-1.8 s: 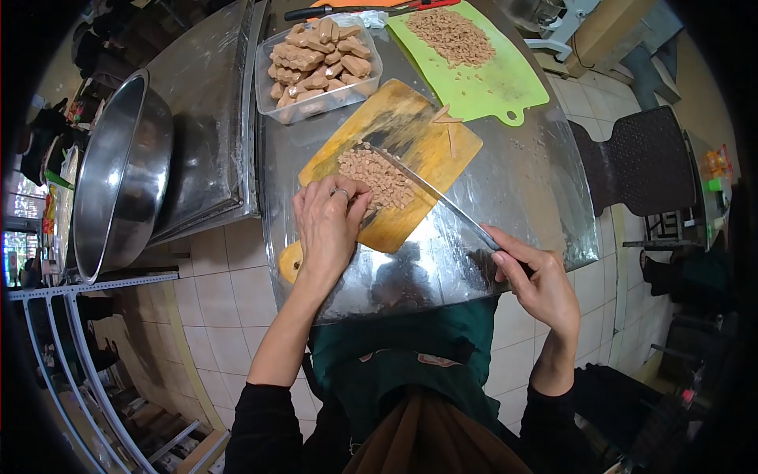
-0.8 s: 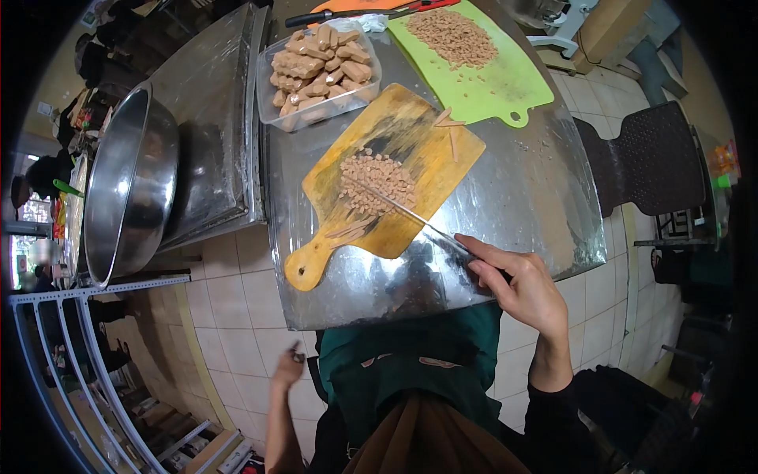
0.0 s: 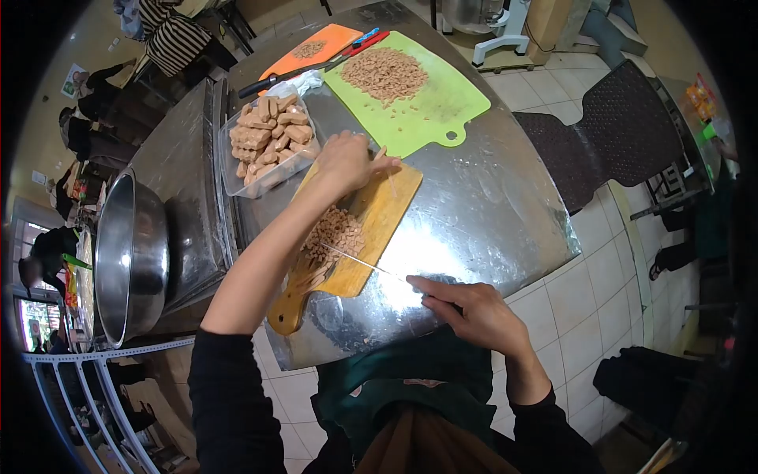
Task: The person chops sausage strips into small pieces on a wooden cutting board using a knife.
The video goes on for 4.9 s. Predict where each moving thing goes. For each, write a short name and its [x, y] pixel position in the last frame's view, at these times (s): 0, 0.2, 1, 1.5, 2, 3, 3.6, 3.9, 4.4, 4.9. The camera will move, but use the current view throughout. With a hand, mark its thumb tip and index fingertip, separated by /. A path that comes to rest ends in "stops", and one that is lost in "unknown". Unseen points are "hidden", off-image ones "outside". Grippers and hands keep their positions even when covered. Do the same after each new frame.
kitchen knife with black handle: [379, 270] [383, 271] [380, 274] [380, 278] [370, 279] [363, 251] [376, 250] [383, 247] [381, 269] [375, 267]
few loose sausage strips: [383, 159] [388, 158] [390, 178] [402, 176] [290, 189] [308, 260] [301, 257] [297, 256] [291, 253] [300, 262]
left hand: [392, 165]/[364, 152] [396, 164]/[374, 156] [389, 194]/[388, 174] [395, 179]/[392, 169] [294, 191]/[283, 195] [308, 263]/[300, 258] [336, 256]/[327, 252] [336, 256]/[328, 254] [288, 259]/[283, 256] [300, 267]/[297, 264]
right hand: [429, 305]/[410, 281] [431, 306]/[413, 280] [426, 308]/[411, 283] [424, 312]/[410, 283] [417, 309]/[402, 283] [411, 270]/[400, 255] [429, 277]/[415, 257] [438, 277]/[423, 257] [436, 301]/[422, 278] [434, 293]/[422, 276]

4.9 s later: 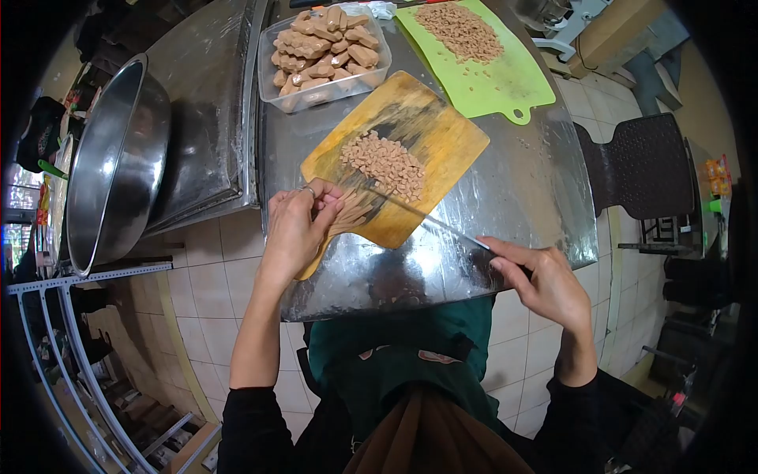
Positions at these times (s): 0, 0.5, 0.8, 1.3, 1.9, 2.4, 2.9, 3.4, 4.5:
kitchen knife with black handle: [436, 222] [433, 221] [428, 222] [424, 228] [420, 231] [420, 229] [426, 225] [392, 233] [395, 229]
left hand: [339, 203]/[332, 199] [343, 238]/[333, 198] [339, 231]/[333, 200] [337, 225]/[328, 199] [354, 212]/[351, 204] [318, 233]/[312, 212] [329, 228]/[316, 205] [359, 228]/[338, 191] [340, 226]/[334, 200]
right hand: [496, 264]/[483, 243] [491, 266]/[480, 243] [485, 266]/[473, 243] [471, 275]/[459, 248] [466, 274]/[453, 250] [465, 272]/[453, 246] [474, 278]/[463, 248] [433, 300]/[426, 259] [438, 285]/[430, 250]

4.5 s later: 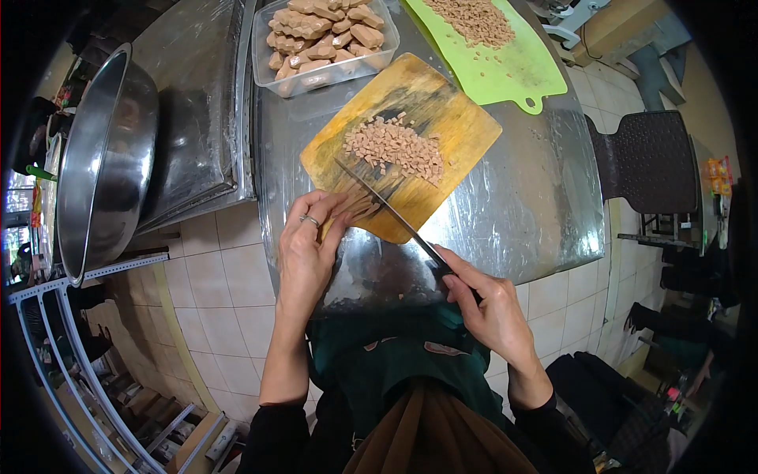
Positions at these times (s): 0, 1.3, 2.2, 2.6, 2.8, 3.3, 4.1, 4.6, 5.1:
kitchen knife with black handle: [404, 224] [423, 217] [433, 212] [417, 222] [415, 222] [415, 219] [406, 219] [401, 218] [402, 226]
left hand: [344, 220]/[337, 192] [333, 216]/[331, 204] [330, 196]/[323, 189] [329, 215]/[325, 199] [328, 211]/[327, 197] [367, 219]/[342, 178] [360, 212]/[348, 187] [367, 214]/[353, 180] [364, 218]/[348, 185]
right hand: [448, 283]/[440, 247] [473, 267]/[464, 236] [479, 266]/[470, 238] [464, 275]/[453, 243] [462, 273]/[451, 243] [462, 274]/[451, 242] [454, 275]/[444, 244] [447, 277]/[438, 241] [454, 291]/[445, 248]

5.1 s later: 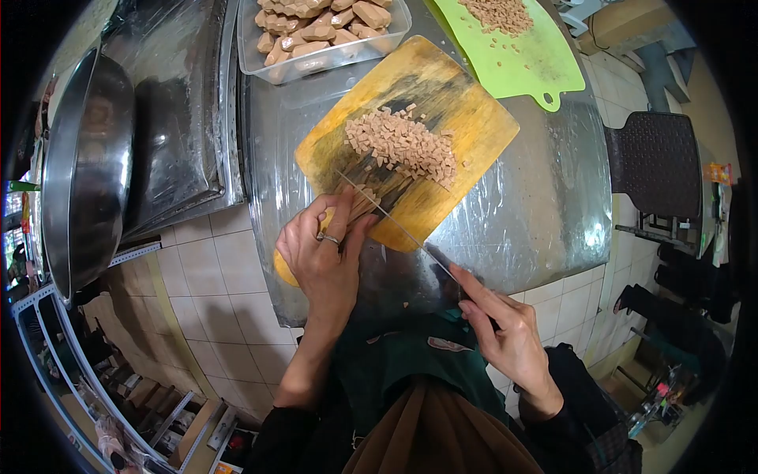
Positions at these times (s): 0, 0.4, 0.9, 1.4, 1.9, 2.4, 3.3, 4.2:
kitchen knife with black handle: [411, 236] [405, 237] [400, 235] [407, 208] [392, 230] [388, 206] [397, 220] [400, 227]
left hand: [367, 223]/[350, 189] [357, 217]/[348, 199] [355, 216]/[349, 201] [362, 220]/[351, 192] [360, 218]/[351, 199] [359, 217]/[351, 195] [365, 219]/[350, 190] [356, 227]/[348, 208]
right hand: [463, 305]/[457, 264] [464, 312]/[452, 266] [459, 312]/[447, 264] [457, 280]/[448, 230] [451, 306]/[440, 255] [439, 273]/[428, 224] [452, 292]/[441, 248] [451, 300]/[443, 255]

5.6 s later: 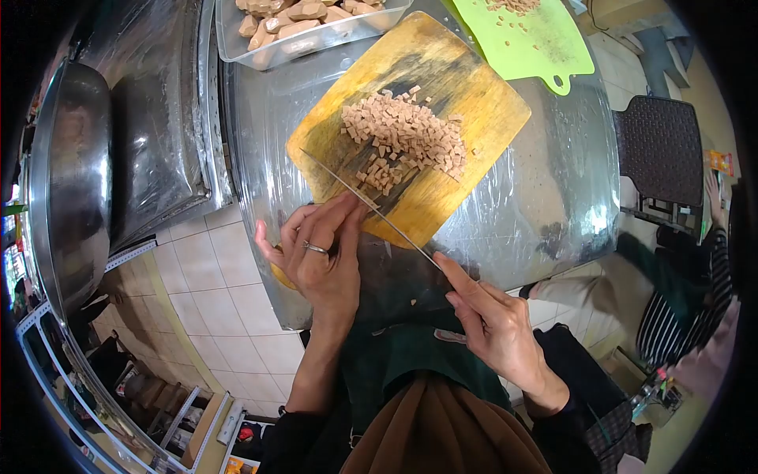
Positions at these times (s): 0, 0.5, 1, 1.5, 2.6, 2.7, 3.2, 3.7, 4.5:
kitchen knife with black handle: [388, 220] [370, 196] [380, 214] [378, 215] [378, 216] [379, 221] [356, 197] [358, 204] [369, 219]
right hand: [456, 302]/[442, 258] [433, 267]/[420, 220] [447, 298]/[436, 251] [447, 297]/[435, 251] [446, 292]/[433, 246] [445, 296]/[433, 251] [422, 268]/[409, 222] [426, 271]/[411, 224] [427, 293]/[415, 247]

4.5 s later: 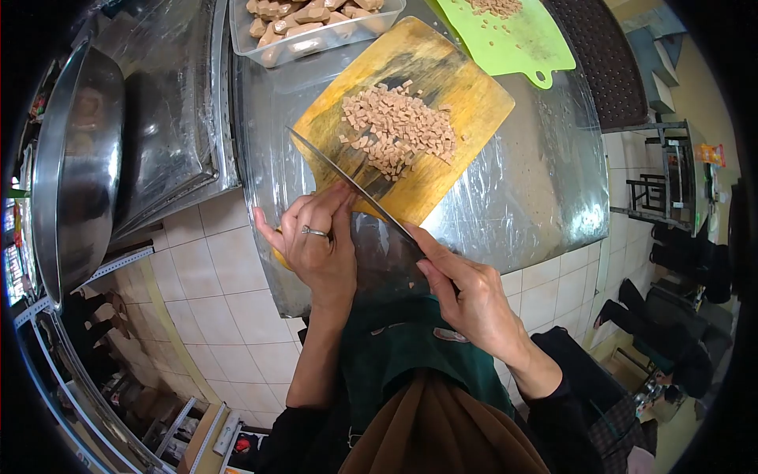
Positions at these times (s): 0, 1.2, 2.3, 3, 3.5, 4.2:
kitchen knife with black handle: [367, 197] [372, 188] [341, 167] [362, 179] [387, 156] [388, 181]
bundle of sausage strips: [347, 188] [346, 193] [340, 188] [342, 196] [365, 181] [354, 174]
left hand: [346, 201]/[344, 192] [350, 206]/[334, 190] [341, 204]/[336, 190] [345, 208]/[336, 191] [364, 197]/[355, 182] [352, 188]/[345, 175]
right hand: [424, 269]/[412, 221] [428, 262]/[417, 215] [401, 232]/[387, 183] [423, 250]/[409, 205] [444, 243]/[433, 199] [447, 254]/[435, 211]

